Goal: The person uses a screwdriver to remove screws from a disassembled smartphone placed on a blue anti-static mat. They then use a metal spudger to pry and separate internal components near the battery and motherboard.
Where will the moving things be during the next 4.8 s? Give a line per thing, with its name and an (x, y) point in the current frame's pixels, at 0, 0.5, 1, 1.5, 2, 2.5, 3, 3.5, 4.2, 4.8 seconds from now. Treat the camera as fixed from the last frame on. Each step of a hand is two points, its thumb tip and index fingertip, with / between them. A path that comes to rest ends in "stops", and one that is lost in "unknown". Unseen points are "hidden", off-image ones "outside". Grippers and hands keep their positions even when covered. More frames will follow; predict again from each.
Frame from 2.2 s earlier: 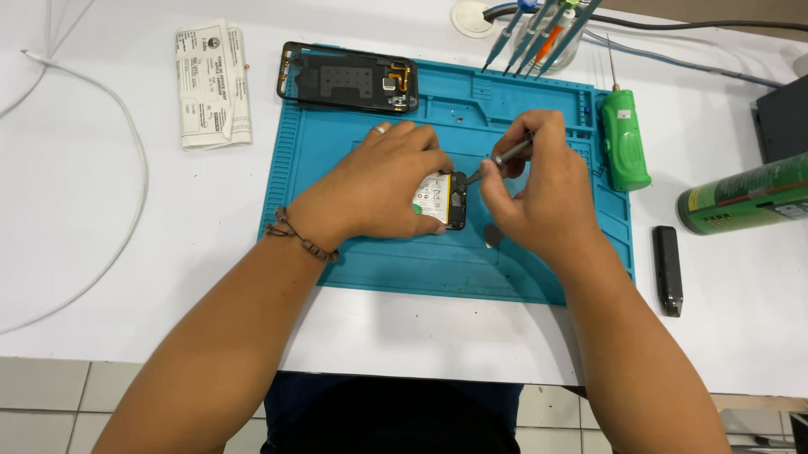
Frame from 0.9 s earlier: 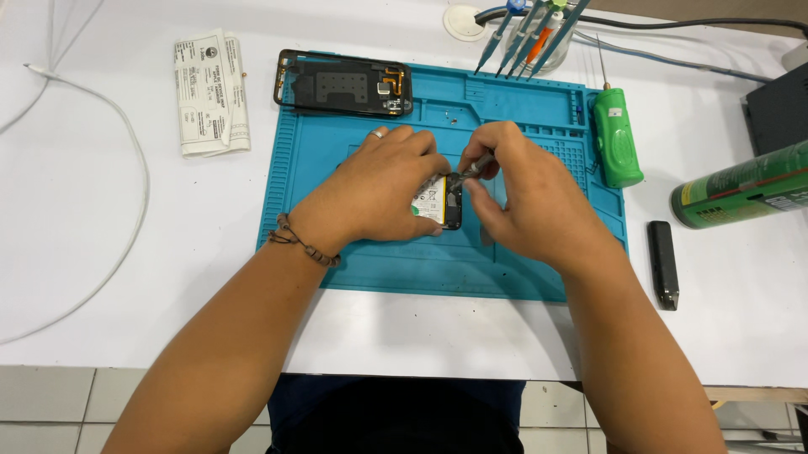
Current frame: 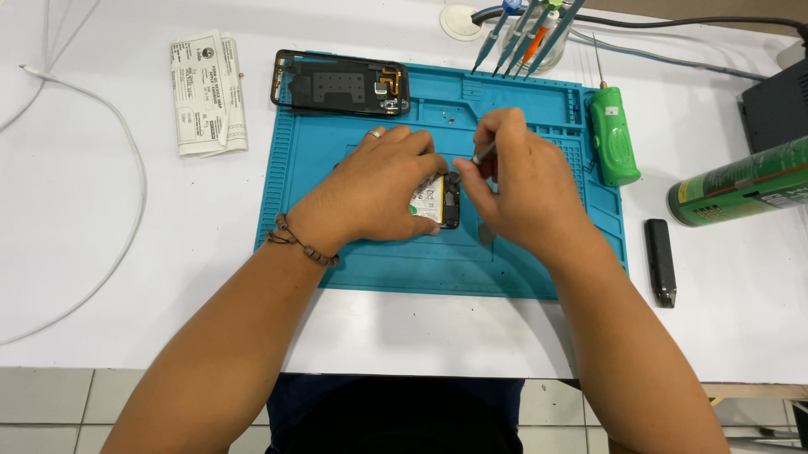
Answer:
gray metal precision screwdriver: (481, 155) (484, 156) (484, 155) (485, 156) (485, 158) (485, 158) (486, 156) (491, 158) (533, 140) (504, 157)
left hand: (433, 231)/(432, 180) (433, 231)/(434, 178) (433, 229)/(432, 182) (433, 229)/(434, 178) (433, 229)/(436, 177) (433, 229)/(436, 177) (433, 229)/(437, 176) (442, 227)/(439, 177) (447, 116)/(444, 115) (447, 169)/(448, 155)
right hand: (465, 162)/(480, 142) (461, 155)/(487, 140) (462, 160)/(487, 141) (462, 160)/(489, 139) (461, 164)/(490, 142) (460, 166)/(491, 142) (463, 154)/(492, 140) (485, 170)/(495, 146) (524, 139)/(559, 121) (493, 167)/(507, 141)

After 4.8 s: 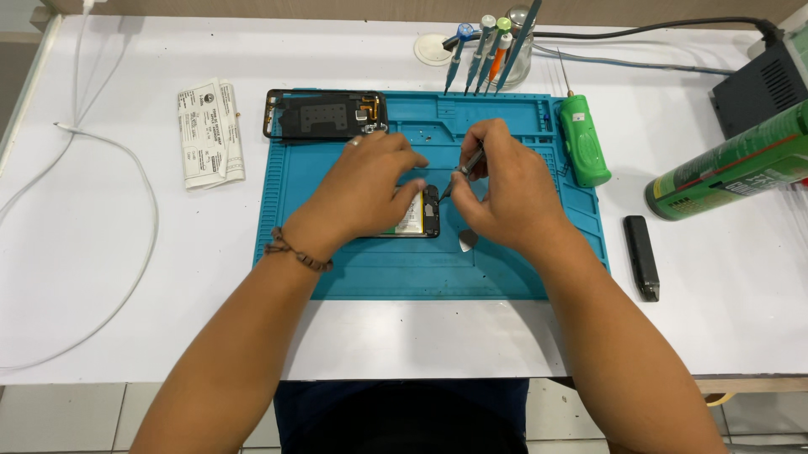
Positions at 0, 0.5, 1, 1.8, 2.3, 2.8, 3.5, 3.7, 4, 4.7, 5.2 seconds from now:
gray metal precision screwdriver: (466, 168) (454, 170) (453, 176) (455, 170) (451, 172) (450, 173) (457, 168) (451, 174) (457, 169) (451, 176) (453, 175)
left hand: (418, 183)/(420, 170) (428, 233)/(414, 190) (428, 235)/(419, 188) stops
right hand: (458, 177)/(466, 153) (441, 173)/(453, 151) (443, 195)/(448, 161) (442, 175)/(455, 158) (435, 188)/(449, 157) (437, 189)/(448, 157) (444, 167)/(455, 154) (451, 185)/(446, 160) (444, 171)/(457, 152) (448, 187)/(447, 162) (453, 184)/(448, 159)

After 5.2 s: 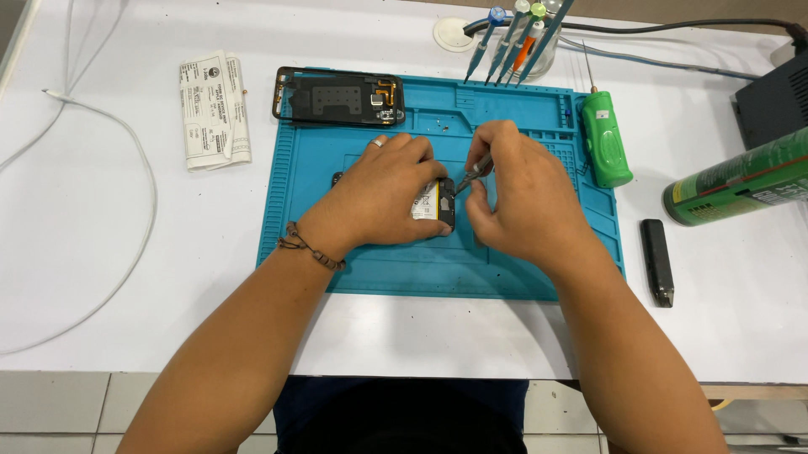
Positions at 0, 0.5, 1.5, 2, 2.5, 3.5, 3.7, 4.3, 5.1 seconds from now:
gray metal precision screwdriver: (478, 169) (483, 167) (514, 150) (492, 169) (484, 173) (485, 173) (473, 186) (473, 186) (478, 179)
left hand: (445, 230)/(439, 179) (445, 231)/(439, 179) (429, 121)/(428, 117) (450, 226)/(446, 182) (438, 237)/(428, 190) (438, 238)/(435, 185) stops
right hand: (477, 178)/(475, 151) (475, 175)/(484, 151) (504, 148)/(525, 135) (478, 176)/(490, 153) (477, 176)/(488, 151) (465, 177)/(488, 156) (470, 197)/(467, 172) (477, 198)/(466, 175) (459, 185)/(479, 165)

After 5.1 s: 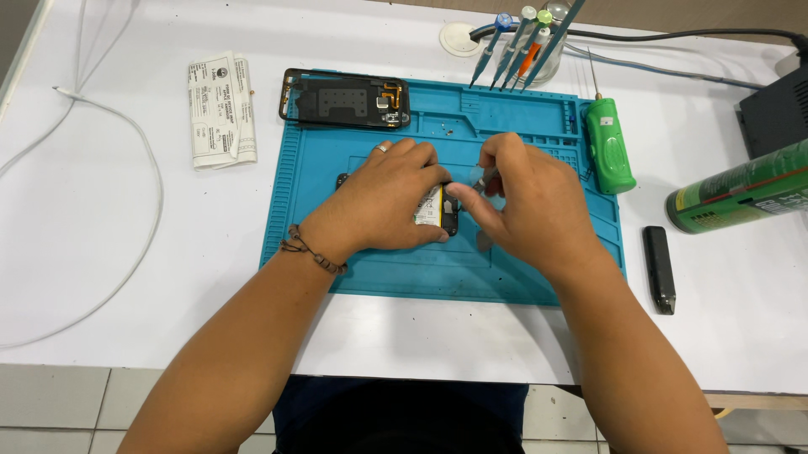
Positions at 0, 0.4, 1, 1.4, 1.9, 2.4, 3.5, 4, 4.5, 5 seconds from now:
gray metal precision screwdriver: (484, 183) (480, 185) (483, 185) (483, 185) (485, 182) (488, 181) (523, 158) (494, 186) (480, 191) (465, 204)
left hand: (441, 236)/(441, 182) (442, 238)/(443, 182) (441, 238)/(443, 183) (443, 238)/(444, 182) (443, 239)/(443, 183) (444, 239)/(441, 184) (440, 126)/(437, 127) (445, 185)/(450, 171) (444, 214)/(441, 183) (442, 215)/(435, 188)
right hand: (464, 188)/(484, 168) (469, 196)/(477, 171) (466, 193)/(484, 169) (471, 198)/(481, 171) (470, 191)/(484, 167) (474, 187)/(492, 166) (512, 157)/(538, 145) (479, 192)/(493, 175) (470, 202)/(479, 185) (451, 204)/(459, 193)

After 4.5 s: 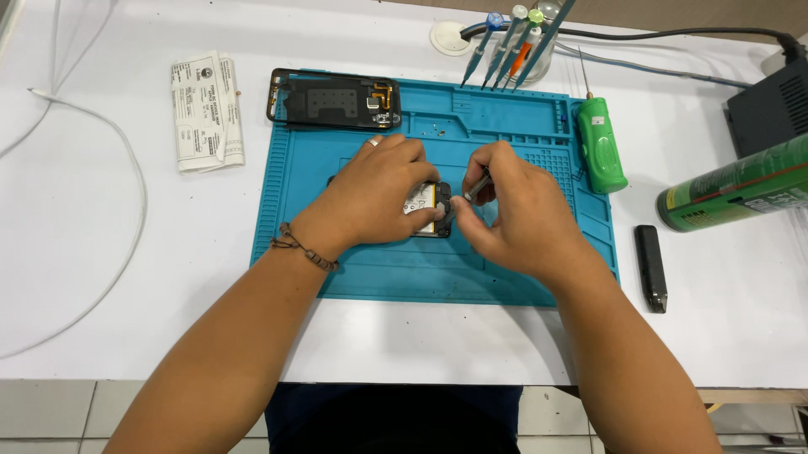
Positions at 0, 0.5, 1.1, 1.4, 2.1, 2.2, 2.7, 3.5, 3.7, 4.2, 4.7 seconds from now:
gray metal precision screwdriver: (472, 192) (458, 205) (458, 205) (452, 209) (451, 212) (453, 208) (452, 210) (462, 200) (453, 210) (458, 207) (457, 205)
right hand: (462, 202)/(472, 185) (443, 205)/(451, 193) (428, 216)/(466, 185) (440, 218)/(450, 202) (462, 232)/(449, 206) (441, 225)/(454, 194) (449, 231)/(450, 201) (435, 212)/(463, 191) (465, 230)/(453, 203) (446, 220)/(450, 205) (449, 214)/(453, 200)

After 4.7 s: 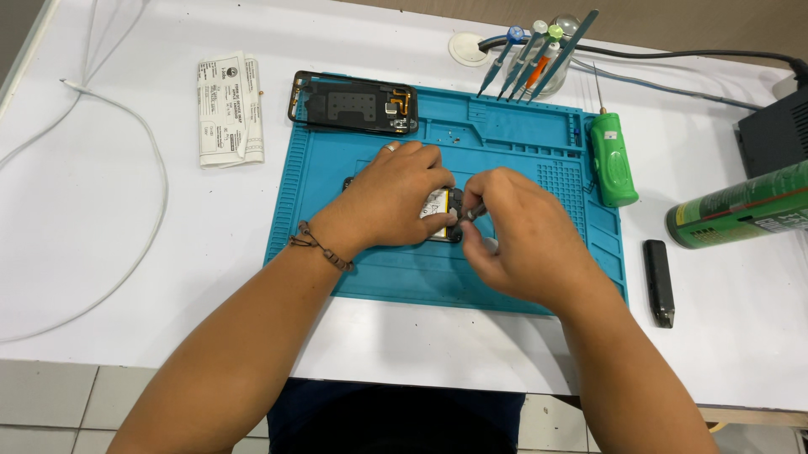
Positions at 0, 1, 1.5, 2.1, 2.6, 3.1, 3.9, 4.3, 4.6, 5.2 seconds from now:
gray metal precision screwdriver: (475, 212) (478, 210) (499, 199) (504, 192) (508, 193) (507, 192) (516, 189) (520, 187) (503, 197) (490, 205)
left hand: (448, 220)/(443, 194) (448, 220)/(447, 192) (444, 222)/(453, 207) (450, 238)/(452, 238) (449, 244)/(447, 232) (449, 242)/(448, 229) (443, 201)/(449, 195) (442, 127)/(453, 118) (445, 183)/(456, 161) (446, 222)/(444, 189)
right hand: (466, 221)/(471, 207) (467, 223)/(471, 205) (492, 200)/(503, 187) (499, 193)/(508, 178) (498, 191)/(507, 180) (498, 190)/(509, 176) (511, 187)/(522, 174) (510, 189)/(520, 175) (492, 202)/(500, 187) (481, 206)/(489, 193)

